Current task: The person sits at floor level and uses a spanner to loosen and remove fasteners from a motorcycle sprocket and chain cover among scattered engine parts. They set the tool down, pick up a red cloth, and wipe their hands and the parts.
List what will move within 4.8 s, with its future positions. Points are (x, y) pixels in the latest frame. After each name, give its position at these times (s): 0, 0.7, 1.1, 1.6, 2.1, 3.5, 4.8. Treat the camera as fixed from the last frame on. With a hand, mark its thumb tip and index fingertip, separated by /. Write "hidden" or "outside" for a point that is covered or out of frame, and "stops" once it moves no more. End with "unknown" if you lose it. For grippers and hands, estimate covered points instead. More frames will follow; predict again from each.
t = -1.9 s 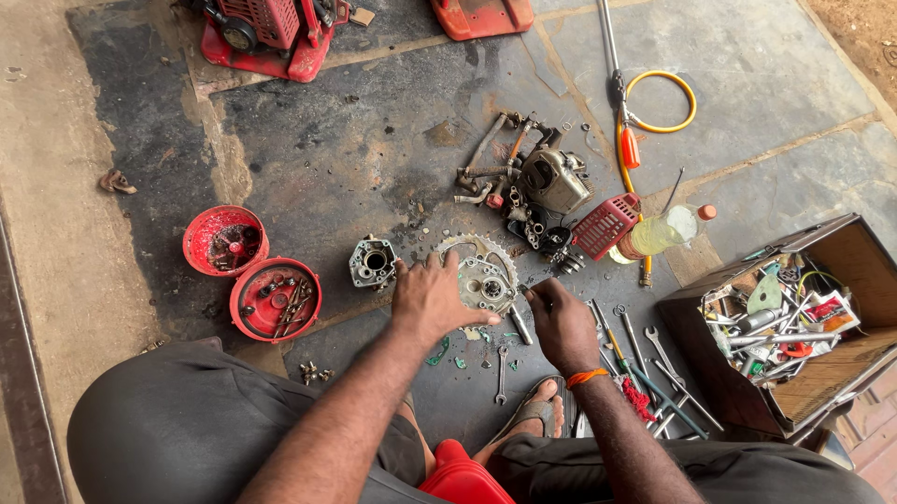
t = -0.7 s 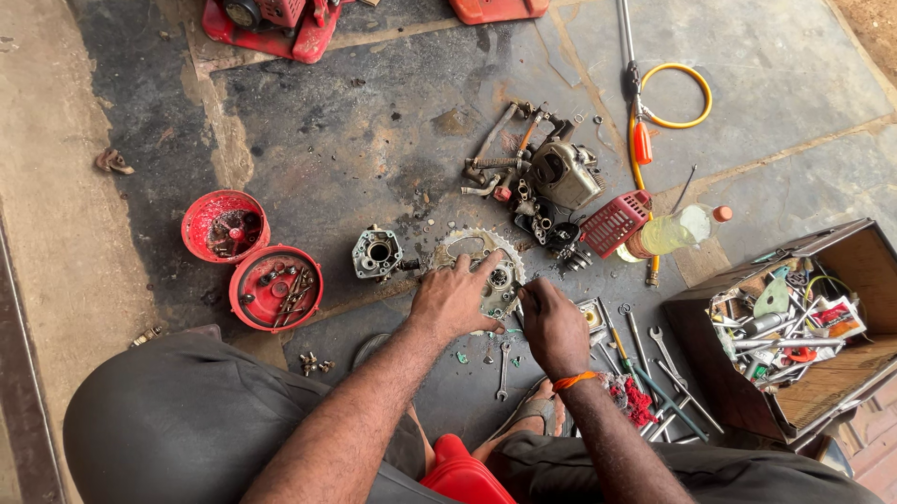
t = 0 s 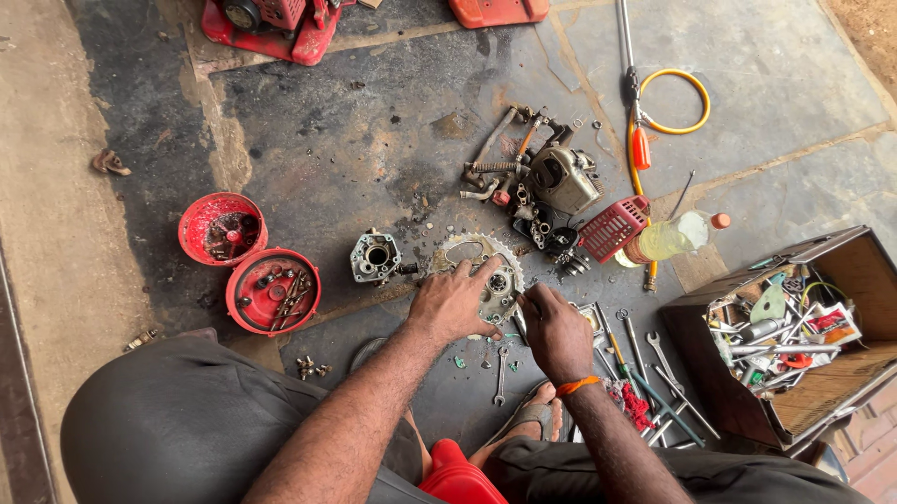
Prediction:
green utility knife: (519, 298) (517, 303) (516, 305) (516, 306) (518, 299) (510, 317) (514, 315)

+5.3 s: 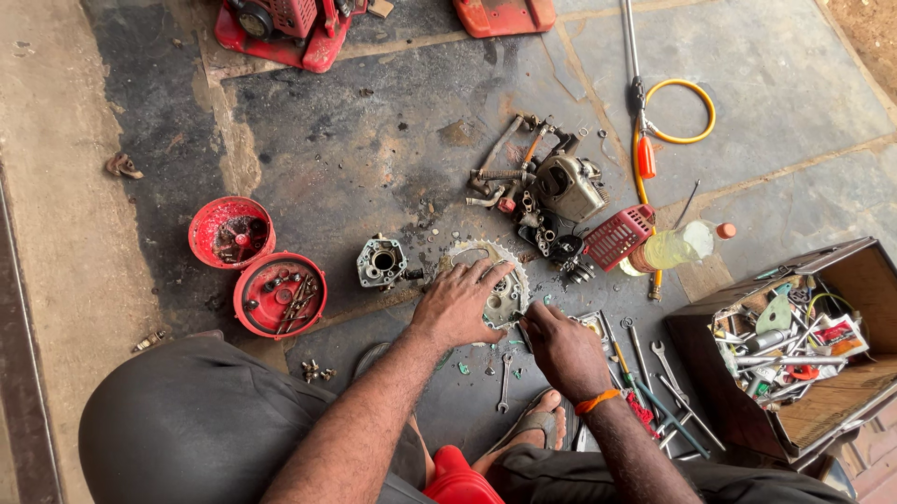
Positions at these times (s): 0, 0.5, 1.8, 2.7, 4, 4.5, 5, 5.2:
green utility knife: (520, 321) (522, 308) (540, 295) (528, 321) (536, 310) (548, 310) (574, 305) (529, 318)
left hand: (502, 340)/(509, 258) (501, 340)/(509, 259) (512, 334)/(524, 239) (508, 337)/(512, 256) (506, 330)/(504, 252) stops
right hand: (525, 325)/(536, 323) (525, 306)/(535, 309) (545, 306)/(553, 305) (535, 325)/(540, 320) (537, 322)/(545, 322) (550, 317)/(556, 320) (566, 311)/(571, 314) (541, 318)/(545, 314)

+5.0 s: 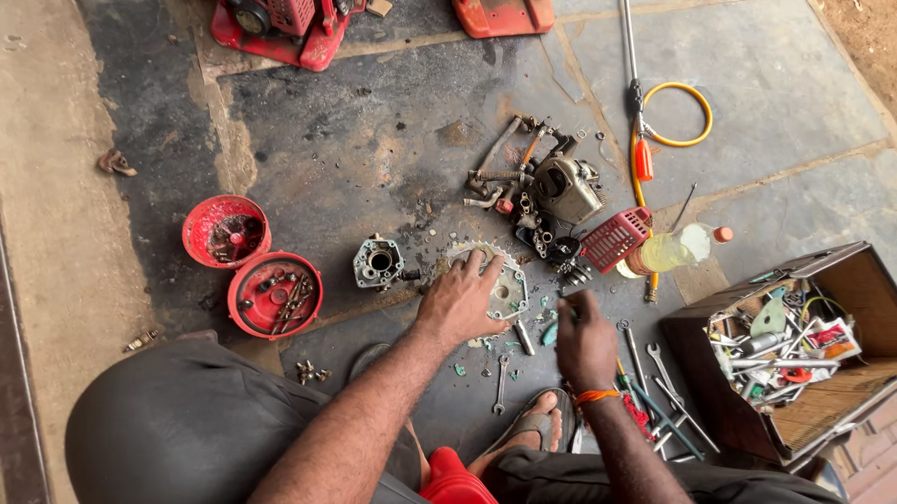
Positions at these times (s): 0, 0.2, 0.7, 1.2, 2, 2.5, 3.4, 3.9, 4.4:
green utility knife: (563, 302) (520, 314) (533, 301) (532, 313) (531, 307) (531, 307) (540, 317) (513, 327) (517, 325)
left hand: (503, 332)/(494, 252) (491, 332)/(495, 253) (482, 315)/(488, 246) (487, 313)/(480, 252) (495, 331)/(476, 260) (496, 334)/(477, 264) (512, 348)/(493, 250) (508, 337)/(502, 251) (518, 327)/(504, 247)
right hand: (556, 308)/(560, 311) (531, 314)/(535, 310) (529, 308)/(537, 307) (528, 309)/(534, 308) (534, 321)/(541, 321) (532, 322)/(539, 322) (535, 317)/(543, 312) (521, 328)/(532, 332) (526, 323)/(532, 322)

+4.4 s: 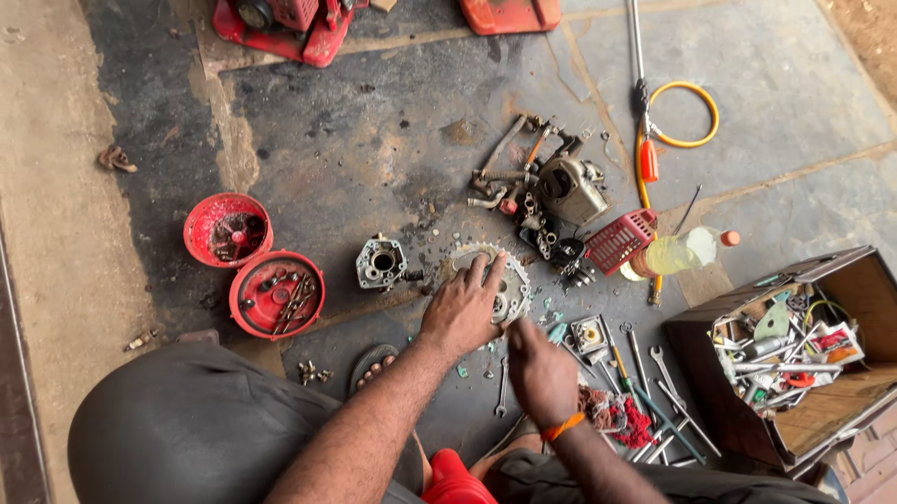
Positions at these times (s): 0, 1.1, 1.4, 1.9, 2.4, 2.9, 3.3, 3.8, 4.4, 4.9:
green utility knife: (507, 329) (523, 307) (521, 313) (513, 329) (514, 319) (516, 312) (510, 316) (519, 305) (510, 306) (507, 309)
left hand: (508, 331)/(495, 250) (503, 328)/(496, 250) (514, 345)/(483, 250) (501, 351)/(506, 261) (511, 330)/(489, 247) (501, 331)/(495, 249) (500, 326)/(493, 245) (498, 324)/(482, 244) (503, 328)/(465, 258) (488, 326)/(464, 253)

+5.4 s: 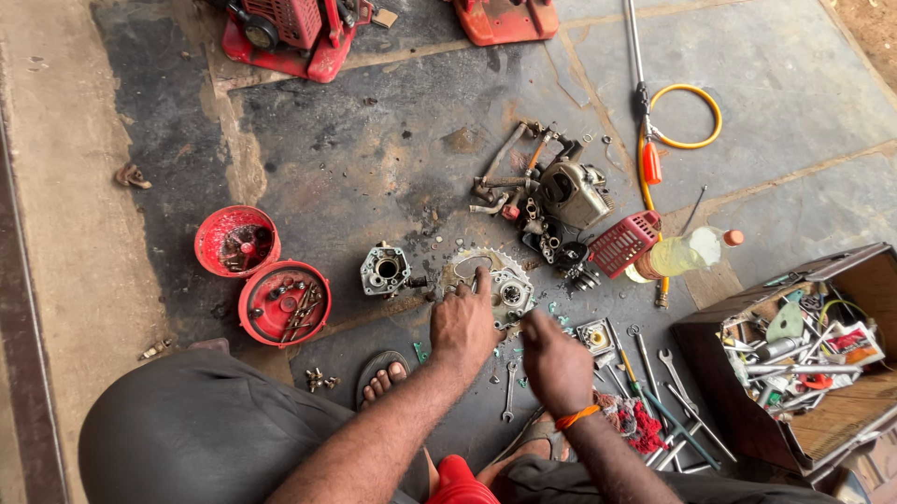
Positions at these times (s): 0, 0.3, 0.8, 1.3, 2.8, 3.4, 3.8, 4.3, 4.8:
green utility knife: (520, 321) (529, 314) (549, 302) (543, 312) (559, 314) (523, 321) stops
left hand: (502, 339)/(476, 266) (503, 337)/(472, 266) (498, 332)/(476, 269) (513, 275)/(486, 252) (508, 294)/(479, 281) (510, 297)/(494, 262) (511, 295)/(495, 262) (508, 299)/(491, 267) (510, 292)/(491, 266)
right hand: (527, 328)/(531, 329) (529, 325)/(533, 323) (552, 308)/(559, 311) (540, 316)/(545, 311) (552, 316)/(558, 312) (526, 329)/(533, 326) (535, 332)/(536, 330) stops

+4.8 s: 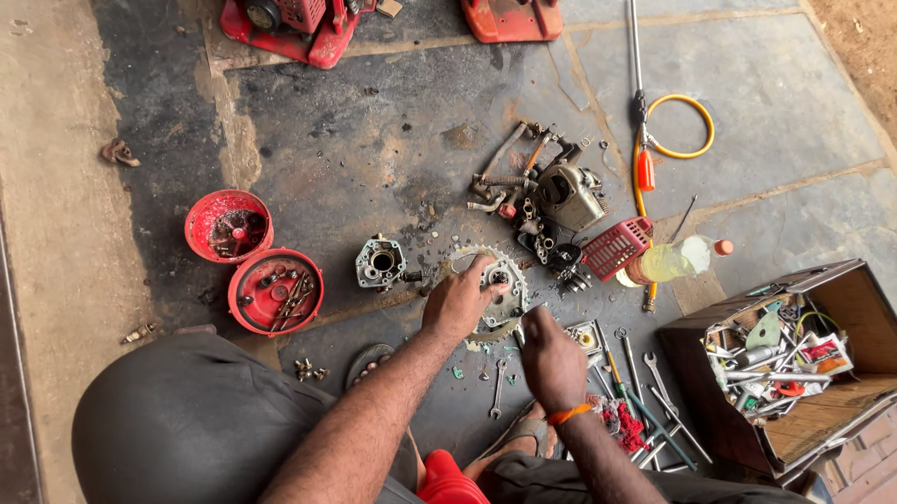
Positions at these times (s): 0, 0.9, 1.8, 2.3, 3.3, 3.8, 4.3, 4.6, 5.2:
grey metal crankcase cover: (498, 294) (495, 302) (487, 342) stops
green utility knife: (526, 316) (554, 355) (533, 385) (530, 384) (542, 401) (522, 376) (503, 353) (517, 379) (530, 399)
red cleaning rag: (618, 421) (618, 421) (618, 421) (599, 449) (555, 431) (533, 358) (533, 371) (542, 392) (559, 452)
left hand: (508, 287)/(490, 261) (513, 292)/(476, 252) (544, 388)/(540, 397) (542, 406)/(525, 404) (558, 420)/(525, 391) (523, 370)/(548, 377) (520, 358)/(538, 362) (536, 385)/(554, 385) (547, 408)/(546, 419)
right hand: (526, 326)/(529, 328) (553, 333)/(549, 334) (582, 339)/(576, 340) (569, 427)/(590, 445) (579, 396)/(561, 379) (551, 403)/(558, 363) (518, 420)/(554, 402) (560, 401)/(563, 368) (564, 420)/(569, 370)

